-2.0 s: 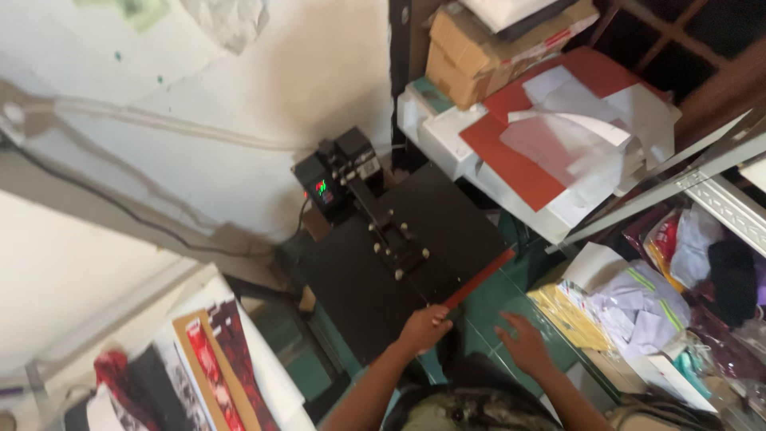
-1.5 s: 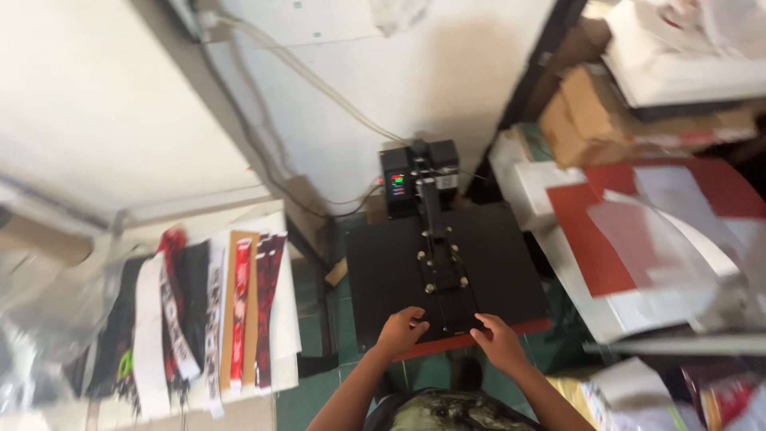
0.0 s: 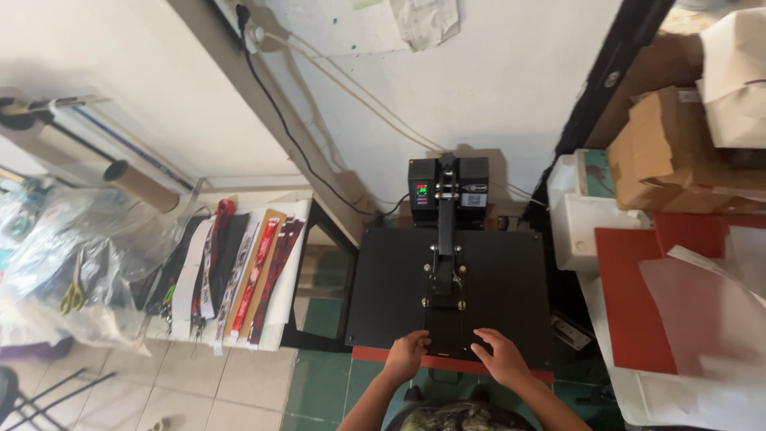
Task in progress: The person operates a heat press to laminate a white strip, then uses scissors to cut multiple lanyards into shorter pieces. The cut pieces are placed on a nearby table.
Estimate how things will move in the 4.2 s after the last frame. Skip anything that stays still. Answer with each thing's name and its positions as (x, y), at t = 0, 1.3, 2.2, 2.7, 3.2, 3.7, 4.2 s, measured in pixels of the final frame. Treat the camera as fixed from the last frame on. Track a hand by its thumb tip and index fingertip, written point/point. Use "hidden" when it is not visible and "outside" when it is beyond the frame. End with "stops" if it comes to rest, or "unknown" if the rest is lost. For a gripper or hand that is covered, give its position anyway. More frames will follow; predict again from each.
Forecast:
left hand: (419, 339)/(424, 332) (414, 356)/(413, 348) (390, 351)/(389, 343) (388, 352)/(388, 344) (387, 354)/(386, 346) (375, 359)/(374, 351) (353, 373)/(352, 365)
right hand: (471, 344)/(474, 330) (470, 377)/(481, 365) (434, 357)/(442, 344) (431, 352)/(440, 341) (428, 357)/(439, 346) (414, 360)/(425, 346) (395, 370)/(399, 349)

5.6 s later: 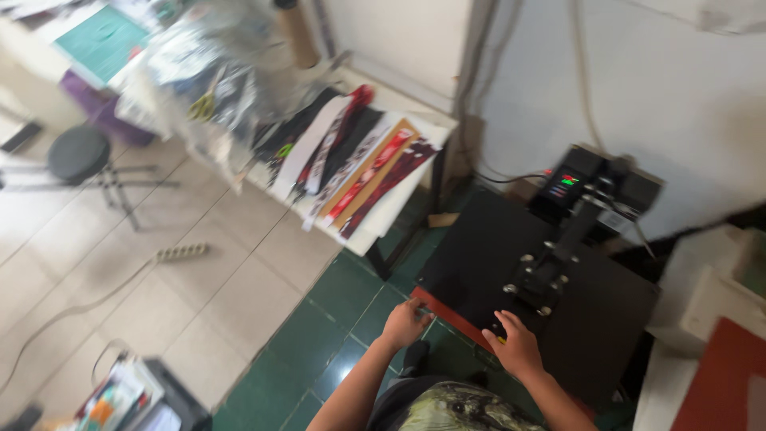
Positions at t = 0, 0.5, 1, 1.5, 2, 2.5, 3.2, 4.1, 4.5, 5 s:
left hand: (432, 316)/(425, 303) (493, 325)/(490, 309) (478, 324)/(473, 309) (453, 317)/(448, 302) (494, 315)/(489, 294) (542, 353)/(548, 332) (573, 373)/(594, 398) (541, 284)/(585, 324) (524, 337)/(542, 311) (522, 348)/(538, 328)
right hand: (483, 330)/(497, 311) (539, 366)/(561, 356) (521, 350)/(536, 333) (496, 331)/(506, 308) (548, 341)/(564, 326) (588, 404)/(607, 399) (544, 359)/(559, 334) (526, 351)/(535, 321) (493, 340)/(504, 318) (602, 348)/(614, 341)

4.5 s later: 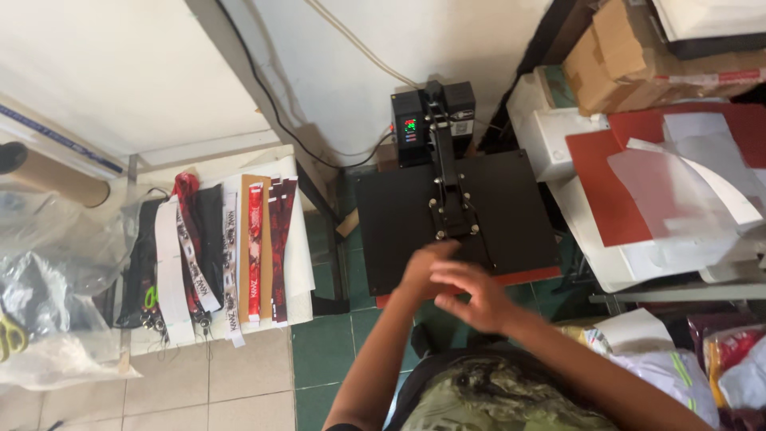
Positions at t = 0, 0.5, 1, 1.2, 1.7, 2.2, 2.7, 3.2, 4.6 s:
left hand: (459, 275)/(455, 244) (465, 283)/(462, 259) (433, 284)/(419, 272) (458, 273)/(444, 263) (474, 277)/(455, 264) (483, 278)/(462, 265) (475, 281)/(464, 272) (467, 267)/(451, 253) (454, 273)/(449, 264)
right hand: (440, 303)/(434, 278) (509, 235)/(512, 223) (528, 278)/(527, 263) (523, 275)/(524, 255) (514, 272)/(511, 251) (525, 276)/(521, 257) (526, 280)/(527, 258) (505, 271)/(506, 256) (520, 270)/(527, 247)

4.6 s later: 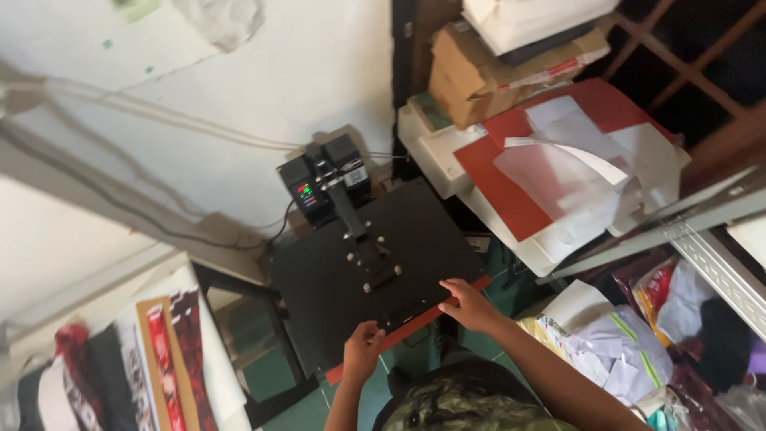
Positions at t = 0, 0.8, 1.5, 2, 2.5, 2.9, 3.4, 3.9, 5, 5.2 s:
left hand: (382, 329)/(376, 321) (374, 310)/(362, 303) (345, 335)/(334, 332) (372, 319)/(354, 312) (410, 298)/(401, 285) (431, 296)/(424, 283) (404, 296)/(395, 282) (366, 310)/(353, 301) (385, 297)/(373, 289) (390, 296)/(372, 289)
right hand: (439, 306)/(440, 278) (419, 296)/(415, 274) (382, 310)/(370, 288) (408, 304)/(400, 281) (452, 302)/(455, 279) (468, 306)/(476, 286) (448, 293)/(454, 265) (413, 290)/(411, 261) (422, 289)/(415, 271) (423, 286)/(416, 268)

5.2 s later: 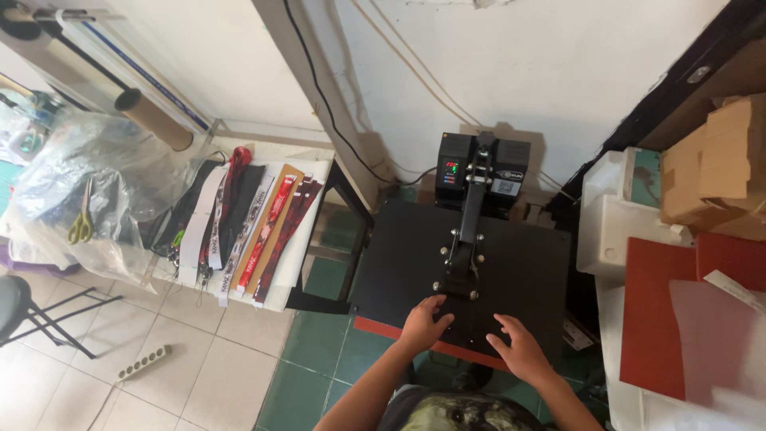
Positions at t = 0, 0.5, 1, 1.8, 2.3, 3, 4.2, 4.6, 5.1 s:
left hand: (451, 318)/(442, 298) (449, 324)/(440, 307) (433, 311)/(425, 294) (352, 318)/(342, 305) (346, 320)/(338, 304) (417, 339)/(415, 317) (425, 350)/(423, 330) (430, 354)/(425, 332) (431, 350)/(426, 329)
right hand: (488, 335)/(496, 315) (489, 328)/(494, 308) (482, 318)/(489, 297) (391, 298)/(394, 270) (390, 301)/(396, 277) (482, 364)/(499, 346) (470, 363)/(481, 346) (475, 362)/(486, 344) (476, 361)/(485, 341)

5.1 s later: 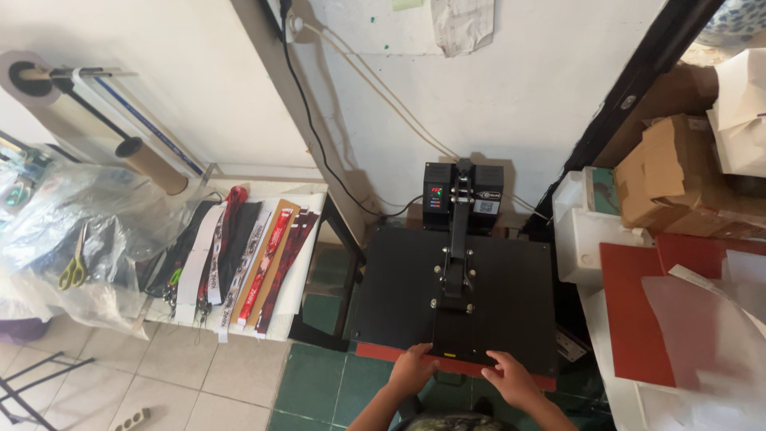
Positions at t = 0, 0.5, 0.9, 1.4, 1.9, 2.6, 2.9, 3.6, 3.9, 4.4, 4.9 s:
left hand: (436, 363)/(429, 344) (439, 360)/(431, 342) (440, 361)/(433, 344) (442, 363)/(435, 346) (442, 363)/(436, 346) (440, 365)/(434, 347) (440, 366)/(435, 348) (473, 378)/(461, 352) (469, 376)/(460, 376) (468, 378)/(458, 378) (470, 368)/(467, 359)
right hand: (480, 368)/(486, 350) (474, 368)/(480, 349) (475, 370)/(481, 352) (476, 371)/(482, 353) (478, 370)/(484, 353) (476, 372)/(482, 355) (475, 376)/(481, 359) (477, 322)/(473, 334) (477, 327)/(471, 343) (479, 328)/(460, 347) (473, 311)/(462, 336)

